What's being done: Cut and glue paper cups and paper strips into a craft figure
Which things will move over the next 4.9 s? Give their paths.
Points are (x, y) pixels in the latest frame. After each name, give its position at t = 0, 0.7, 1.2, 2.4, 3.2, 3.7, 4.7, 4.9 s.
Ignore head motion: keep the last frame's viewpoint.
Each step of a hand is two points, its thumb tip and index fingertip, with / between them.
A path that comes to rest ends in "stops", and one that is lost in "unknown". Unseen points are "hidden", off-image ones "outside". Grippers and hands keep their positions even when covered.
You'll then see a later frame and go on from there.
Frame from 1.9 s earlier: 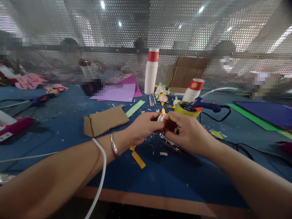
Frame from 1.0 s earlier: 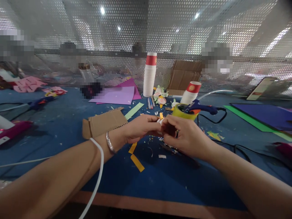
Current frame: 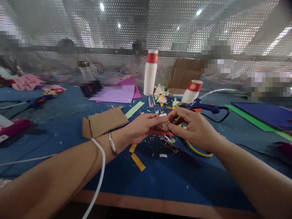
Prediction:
white paper cup base with yellow strip: (165, 125) (165, 124) (164, 123) (162, 121) (162, 120) (161, 116) (159, 111) (162, 113)
left hand: (172, 117)/(168, 125) (172, 120)/(169, 124) (170, 116)/(168, 121) (166, 112)/(164, 120) (165, 112)/(164, 118) (165, 118)/(163, 113) (163, 111)/(159, 107) (166, 116)/(161, 111)
right hand: (168, 124)/(170, 125) (168, 125)/(170, 126) (167, 121)/(168, 125) (166, 122)/(167, 125) (167, 121)/(167, 123) (169, 119)/(166, 119) (167, 115)/(168, 109) (167, 115)/(166, 113)

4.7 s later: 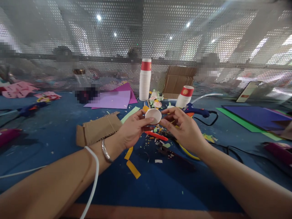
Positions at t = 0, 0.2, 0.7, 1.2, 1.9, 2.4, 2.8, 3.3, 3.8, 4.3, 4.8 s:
white paper cup base with yellow strip: (153, 117) (156, 119) (158, 119) (160, 119) (158, 117) (159, 117) (159, 116) (160, 116) (156, 110) (153, 113) (150, 115)
left hand: (156, 117)/(153, 114) (159, 121)/(155, 117) (160, 122)/(162, 121) (162, 122)/(162, 121) (160, 116)/(155, 121) (163, 120)/(156, 123) (161, 123)/(158, 122) (162, 123)/(158, 127) (151, 107)/(147, 109) (153, 113)/(152, 110) (152, 114)/(150, 111)
right hand: (160, 121)/(162, 115) (160, 120)/(160, 119) (163, 121)/(162, 117) (165, 120)/(163, 116) (160, 123)/(159, 112) (161, 124)/(160, 112) (162, 125)/(159, 112) (162, 124)/(160, 112) (168, 114)/(164, 110) (162, 119)/(162, 113) (160, 121)/(160, 114)

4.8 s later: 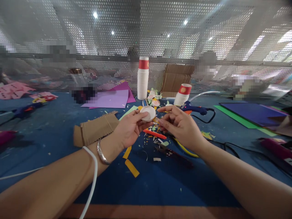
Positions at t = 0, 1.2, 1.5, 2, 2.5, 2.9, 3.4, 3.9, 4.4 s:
white paper cup base with yellow strip: (148, 114) (157, 117) (157, 117) (157, 121) (154, 117) (154, 115) (155, 116) (156, 115) (158, 117)
left hand: (149, 113)/(147, 110) (153, 110)/(156, 112) (156, 113)/(158, 114) (158, 116)/(153, 121) (158, 117)/(151, 115) (158, 119)/(152, 112) (159, 119)/(152, 114) (150, 113)/(155, 111) (153, 111)/(159, 112)
right hand: (158, 120)/(158, 113) (157, 123)/(157, 113) (158, 122)/(156, 113) (158, 125)/(158, 119) (157, 123)/(156, 115) (159, 121)/(160, 122) (160, 120)/(160, 124) (160, 115)/(161, 117) (161, 116)/(163, 117)

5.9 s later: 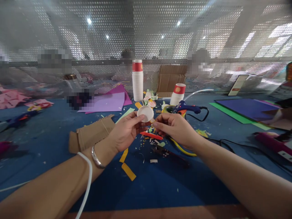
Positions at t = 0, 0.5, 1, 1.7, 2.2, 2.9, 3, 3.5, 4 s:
white paper cup base with yellow strip: (146, 114) (144, 115) (146, 118) (149, 118) (144, 114) (144, 121) (145, 121) (149, 117) (149, 119)
left hand: (145, 115)/(146, 112) (144, 116)/(145, 113) (148, 118)/(148, 116) (148, 123)/(149, 118) (145, 115)/(141, 115) (151, 124)/(147, 120) (153, 125)/(150, 121) (151, 122)/(147, 112) (152, 128)/(152, 112)
right hand: (150, 123)/(156, 128) (151, 121)/(158, 128) (153, 118)/(156, 126) (153, 119)/(154, 122) (150, 123)/(152, 127) (150, 129)/(148, 116) (150, 130)/(149, 116) (152, 127)/(153, 129) (154, 128)/(153, 133)

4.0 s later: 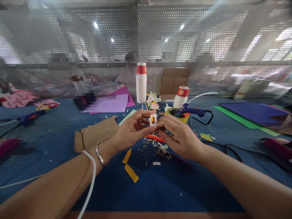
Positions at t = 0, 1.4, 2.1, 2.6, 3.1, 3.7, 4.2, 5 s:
white paper cup base with yellow strip: (153, 120) (154, 122) (144, 115) (140, 119) (142, 120) (140, 118) (143, 119) (149, 123)
left hand: (155, 130)/(156, 114) (159, 132)/(157, 116) (139, 114)/(150, 111) (144, 116)/(149, 114) (148, 118)/(149, 118) (147, 115)/(147, 115) (154, 119)/(149, 119) (151, 117)/(152, 119)
right hand: (158, 130)/(157, 134) (158, 123)/(160, 131) (157, 121)/(158, 128) (155, 121)/(159, 131) (154, 126)/(160, 136) (154, 127)/(159, 138) (152, 127)/(161, 138) (157, 119)/(161, 126)

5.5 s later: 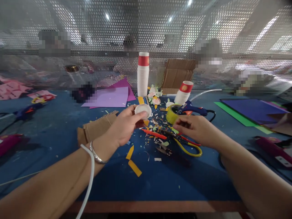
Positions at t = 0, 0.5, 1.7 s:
white paper cup base with yellow strip: (143, 111) (139, 119) (140, 123)
blue hot glue gun: (193, 109) (193, 109) (208, 102)
left hand: (148, 112)/(146, 110) (141, 117)/(142, 115) (139, 121)/(143, 118)
right hand: (173, 126)/(178, 131) (204, 107)/(206, 109) (211, 101)/(208, 107)

